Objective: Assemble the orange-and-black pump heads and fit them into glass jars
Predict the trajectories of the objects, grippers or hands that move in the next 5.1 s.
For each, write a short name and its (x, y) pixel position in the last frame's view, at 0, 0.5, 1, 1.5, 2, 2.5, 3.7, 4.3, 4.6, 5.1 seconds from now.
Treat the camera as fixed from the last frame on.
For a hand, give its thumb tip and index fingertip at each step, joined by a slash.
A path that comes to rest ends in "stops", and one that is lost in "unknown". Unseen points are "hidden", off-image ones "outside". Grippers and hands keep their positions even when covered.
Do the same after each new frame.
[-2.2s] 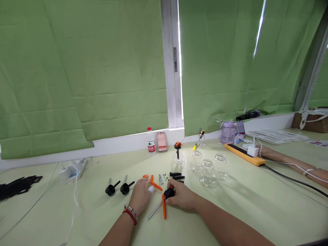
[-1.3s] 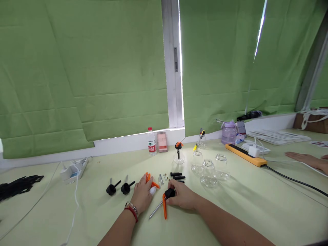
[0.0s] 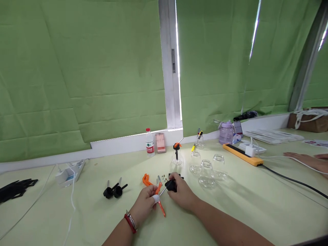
black pump head with metal spout: (171, 185) (177, 178) (174, 181) (155, 189) (136, 179) (127, 183) hidden (125, 186) stops
orange pump lever: (160, 202) (140, 189) (146, 181) (140, 180) stops
black pump head with metal spout: (176, 147) (176, 147) (176, 147) (176, 147) (176, 147) (176, 147) (178, 146) (148, 190) (143, 188) (147, 192)
orange pump lever: (178, 145) (178, 145) (178, 145) (178, 145) (178, 145) (178, 145) (177, 144) (149, 180) (152, 184) (157, 189)
clear glass jar: (177, 163) (177, 163) (177, 163) (177, 163) (177, 163) (177, 163) (176, 162) (162, 185) (144, 212) (146, 218)
black plastic tube: (177, 156) (177, 156) (177, 156) (177, 156) (177, 156) (177, 156) hidden hidden (145, 216) (147, 220)
left hand: (160, 197)/(162, 194) (138, 183)/(138, 181) (147, 185)/(148, 181) (165, 201)/(159, 180) (142, 181)/(139, 173) (131, 181)/(128, 180) (134, 182)/(134, 174) (159, 197)/(152, 171) (148, 203)/(155, 180) (151, 184)/(153, 192)
right hand: (172, 192)/(170, 181) (175, 181)/(176, 175) (172, 185)/(174, 178) (167, 201)/(157, 193) (168, 200)/(157, 189) (168, 201)/(158, 190) (178, 154)/(174, 149) (153, 195)/(146, 179) (168, 166)/(168, 179) (164, 177)/(170, 185)

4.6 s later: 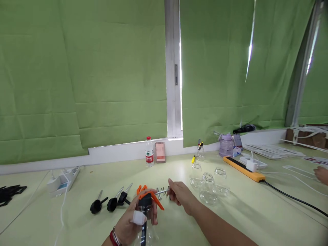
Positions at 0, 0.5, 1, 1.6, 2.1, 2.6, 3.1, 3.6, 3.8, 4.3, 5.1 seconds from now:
black pump head with metal spout: (146, 202) (147, 206) (147, 205) (146, 205) (145, 204) (144, 204) (140, 200) (136, 198) (131, 194) (139, 203) (140, 203)
orange pump lever: (155, 197) (158, 203) (156, 203) (156, 204) (155, 203) (154, 203) (149, 197) (145, 188) (138, 182) (142, 189) (143, 189)
clear glass jar: (145, 229) (145, 237) (145, 238) (144, 238) (145, 236) (144, 236) (143, 228) (148, 217) (152, 205) (160, 202) (161, 203)
black plastic tube: (143, 234) (144, 239) (145, 239) (144, 237) (145, 234) (143, 234) (143, 228) (148, 218) (151, 204) (160, 200) (159, 202)
left hand: (148, 219)/(156, 193) (151, 197)/(152, 206) (152, 199)/(150, 204) (152, 198)/(149, 205) (152, 197)/(149, 205) (151, 197)/(149, 204) (146, 193)/(144, 198) (143, 188)/(142, 191) (138, 186)/(138, 187) (146, 189)/(145, 197) (145, 189)/(144, 199)
right hand: (169, 178)/(169, 192) (165, 190)/(170, 199) (166, 190)/(170, 198) (167, 190)/(170, 195) (168, 190)/(169, 196) (167, 191)/(169, 193) (169, 200)/(167, 204) (166, 195)/(165, 197) (164, 193)/(158, 210) (166, 189)/(163, 193) (164, 194)/(161, 189)

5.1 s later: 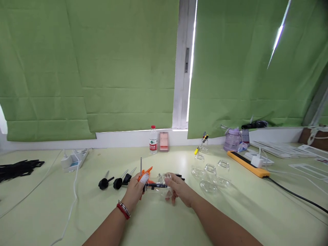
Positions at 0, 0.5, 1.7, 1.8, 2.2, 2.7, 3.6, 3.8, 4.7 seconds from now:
black pump head with metal spout: (143, 184) (141, 183) (136, 178) (137, 178) (138, 180) (142, 184) (151, 178) (151, 186) (155, 186)
orange pump lever: (146, 172) (144, 168) (136, 164) (138, 164) (140, 164) (145, 169) (153, 190) (154, 201) (158, 199)
clear glass jar: (162, 187) (160, 183) (223, 177) (236, 179) (233, 186) (225, 179) stops
black plastic tube: (160, 186) (158, 183) (152, 171) (153, 172) (155, 174) (159, 181) (165, 180) (164, 187) (164, 186)
left hand: (148, 173)/(146, 181) (144, 171)/(145, 182) (138, 171)/(138, 179) (140, 171)/(139, 179) (142, 172)/(141, 179) (145, 171)/(145, 181) (156, 184)/(153, 175) (158, 185)/(153, 191) (159, 185)/(156, 193)

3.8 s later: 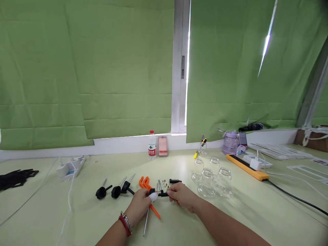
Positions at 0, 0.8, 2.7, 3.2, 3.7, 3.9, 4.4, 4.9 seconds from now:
right hand: (166, 192)/(169, 199) (168, 195)/(164, 192) stops

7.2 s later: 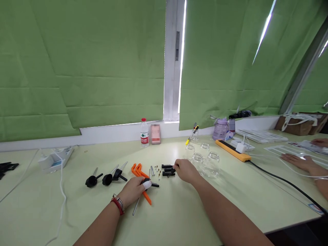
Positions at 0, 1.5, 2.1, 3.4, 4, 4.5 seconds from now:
black plastic tube: (169, 174) (164, 188) (168, 177) hidden (169, 173) (169, 173)
right hand: (175, 166)/(176, 169) (169, 192)/(171, 188) (172, 179)/(173, 177) (162, 170)/(163, 162) (164, 173)/(161, 167) (160, 184)/(155, 181)

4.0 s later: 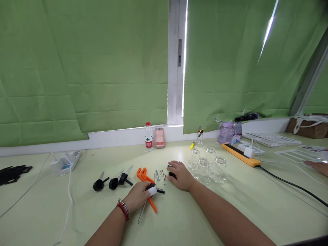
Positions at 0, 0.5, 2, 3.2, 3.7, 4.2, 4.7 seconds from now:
black pump head with metal spout: (151, 188) (152, 188) (151, 184) (161, 211) (154, 190) (168, 166) (165, 170)
orange pump lever: (152, 204) (153, 203) (148, 201) (147, 218) (147, 204) (136, 179) (137, 179)
left hand: (157, 188)/(149, 193) (156, 188)/(149, 193) (155, 186)/(153, 191) (158, 225)/(165, 215) (155, 201)/(158, 197) (138, 174)/(138, 172) (136, 175)/(133, 168)
right hand: (169, 177)/(167, 171) (165, 188)/(161, 185) (161, 195)/(168, 198) (160, 175)/(161, 177) (156, 182)/(156, 183) (168, 169)/(168, 163) (166, 173)/(165, 167)

